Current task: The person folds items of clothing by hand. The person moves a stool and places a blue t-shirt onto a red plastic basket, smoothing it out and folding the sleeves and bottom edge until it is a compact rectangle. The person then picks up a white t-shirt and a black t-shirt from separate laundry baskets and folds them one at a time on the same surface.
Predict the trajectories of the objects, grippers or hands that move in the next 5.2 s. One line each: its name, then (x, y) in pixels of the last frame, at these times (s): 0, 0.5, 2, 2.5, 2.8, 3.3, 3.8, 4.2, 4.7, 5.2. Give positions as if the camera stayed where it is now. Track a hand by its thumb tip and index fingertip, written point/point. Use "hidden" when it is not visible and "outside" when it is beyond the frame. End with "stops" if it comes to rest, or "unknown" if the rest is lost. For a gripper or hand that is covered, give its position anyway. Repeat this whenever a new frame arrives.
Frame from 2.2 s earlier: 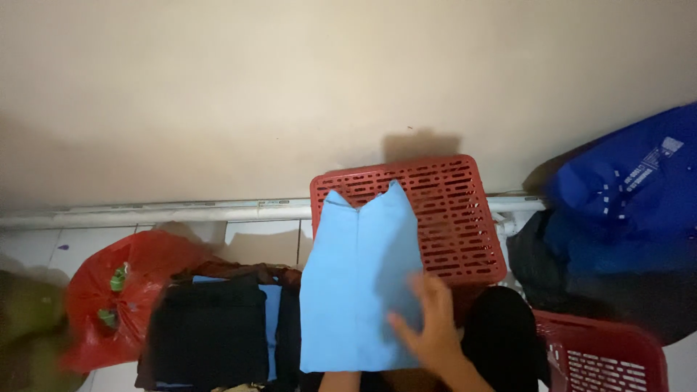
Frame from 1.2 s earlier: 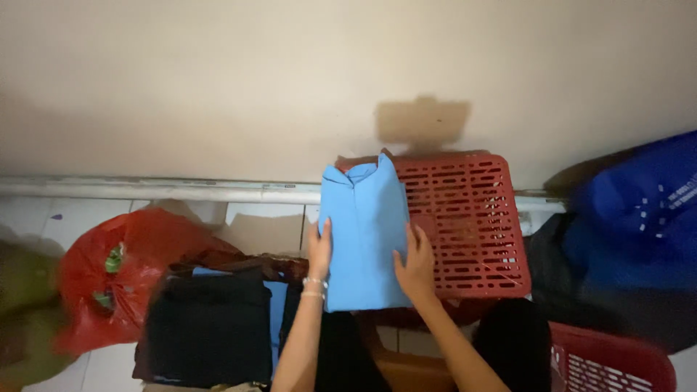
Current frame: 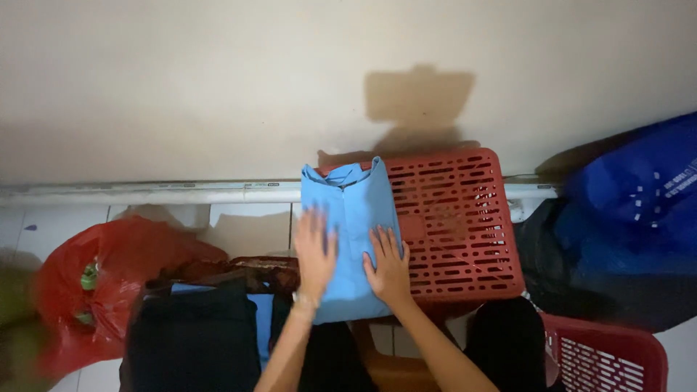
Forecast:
light blue shirt: (351, 244) (354, 245) (312, 202) stops
white printed t-shirt: hidden hidden (512, 359) (512, 359) (512, 359) (512, 359) (512, 359) (522, 369) outside outside
red laundry basket with broken rim: (601, 357) (601, 357) outside outside outside outside outside stops
left hand: (334, 233)/(323, 209) (345, 250)/(338, 226) outside outside outside outside outside outside outside (448, 341)/(447, 331)
right hand: (366, 254)/(374, 230) (365, 251)/(384, 225) outside outside outside outside (449, 371)/(447, 372) (454, 371)/(453, 373) (482, 386)/(479, 373) outside

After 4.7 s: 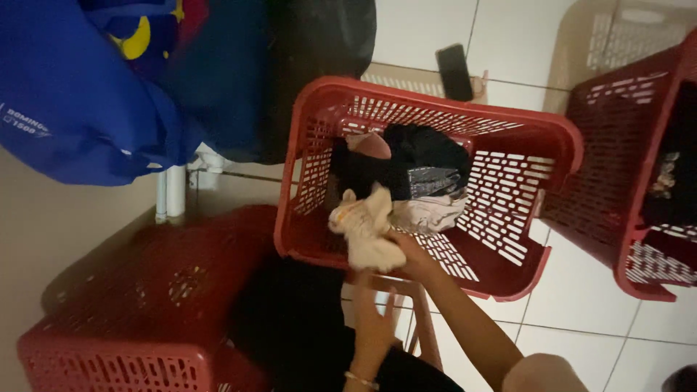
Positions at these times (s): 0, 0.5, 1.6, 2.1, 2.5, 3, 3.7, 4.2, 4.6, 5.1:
white printed t-shirt: (367, 229) outside outside outside outside hidden outside outside outside outside
left hand: (392, 291)/(371, 269) (262, 385)/(268, 357) outside outside outside outside outside outside outside outside
right hand: (383, 246)/(375, 239) outside outside outside outside outside (81, 311)/(57, 264) (212, 295)/(220, 272) (212, 275)/(213, 244) (253, 256)/(259, 232)

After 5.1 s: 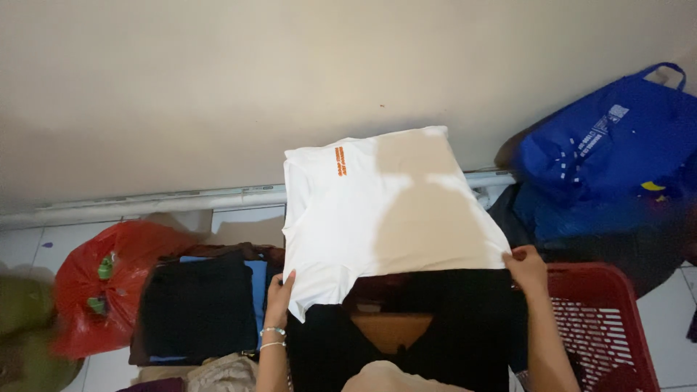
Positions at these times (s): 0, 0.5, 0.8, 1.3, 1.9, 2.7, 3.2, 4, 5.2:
white printed t-shirt: (383, 212) (382, 208) (381, 207) (375, 181) (376, 180) (368, 185) (381, 187) (377, 200) (382, 193)
left hand: (293, 273)/(293, 279) (286, 274)/(289, 278) (285, 272)/(285, 272) (275, 195)/(267, 187) (281, 231)/(283, 231) (272, 232)/(274, 234) (277, 238)/(265, 239) (367, 232)/(365, 212) (306, 225)/(307, 214)
right hand: (504, 252)/(515, 251) (518, 251)/(513, 250) (518, 247)/(520, 244) (500, 169)/(506, 163) (481, 205)/(485, 202) (470, 209)/(468, 214) (503, 211)/(503, 215) (404, 229)/(414, 207) (350, 217)/(352, 218)

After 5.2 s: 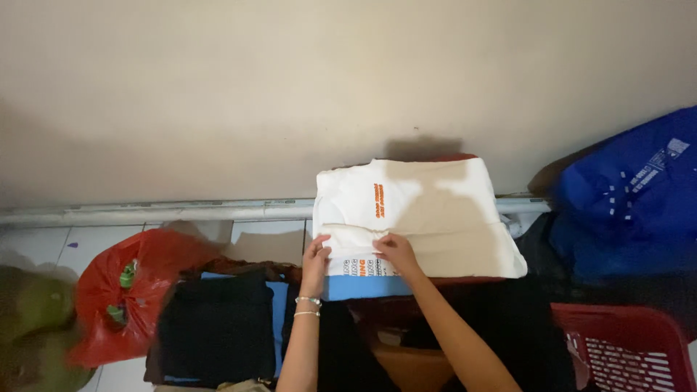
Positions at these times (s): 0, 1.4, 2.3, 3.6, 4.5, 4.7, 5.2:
white printed t-shirt: (412, 221) (411, 220) (406, 231) (417, 244) (412, 238) stops
left hand: (330, 249)/(331, 238) (355, 258)/(349, 237) (321, 180)/(313, 180) (329, 245)/(323, 245) (328, 243)/(322, 243) (327, 241)/(320, 240) (324, 240)/(316, 238)
right hand: (377, 244)/(377, 245) (425, 245)/(433, 225) (466, 171)/(467, 167) (400, 225)/(401, 216) (520, 212)/(519, 219) (511, 216)/(512, 214) (513, 192)/(513, 192)

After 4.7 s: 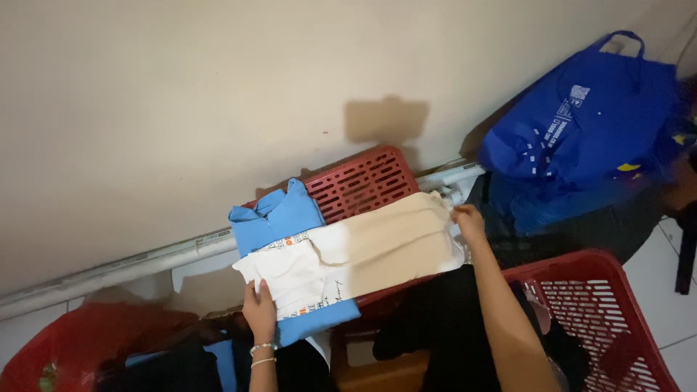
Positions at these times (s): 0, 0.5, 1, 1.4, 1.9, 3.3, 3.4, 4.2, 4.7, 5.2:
white printed t-shirt: (352, 253) (355, 250) (350, 253) (352, 256) (352, 255) (359, 255) (362, 255) (365, 258) (302, 264) (295, 273)
left hand: (264, 282)/(258, 281) (261, 281)/(254, 279) (261, 280)/(255, 279) (263, 280)/(257, 279) (263, 280)/(256, 279) (264, 280)/(256, 278) (260, 282)/(251, 279) (318, 267)/(305, 247) (243, 273)/(270, 254) (255, 287)/(256, 281)
right hand: (451, 206)/(452, 203) (449, 180)/(450, 179) (438, 201)/(434, 195) (438, 206)/(438, 198) (438, 196)/(433, 196) (450, 221)/(441, 230) (457, 221)/(447, 225) (470, 225)/(466, 221) (268, 274)/(273, 233) (318, 267)/(317, 243)

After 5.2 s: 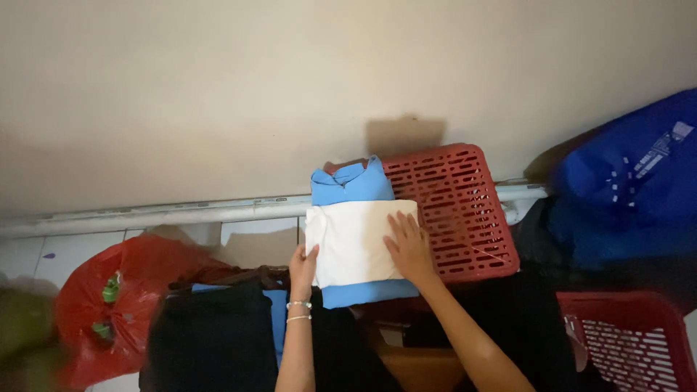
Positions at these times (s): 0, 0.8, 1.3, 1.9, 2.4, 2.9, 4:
white printed t-shirt: (362, 242) (368, 249) (370, 242) (357, 304) (362, 237) stops
left hand: (319, 248)/(318, 244) (318, 245)/(310, 240) (347, 255)/(336, 236) (337, 271)/(369, 262) (309, 236)/(338, 230) (345, 255)/(337, 249) (339, 234)/(323, 217)
right hand: (389, 239)/(393, 216) (392, 247)/(396, 226) (400, 237)/(407, 228) outside/(338, 370) (364, 301)/(350, 299) (396, 263)/(413, 246) (391, 243)/(402, 219)

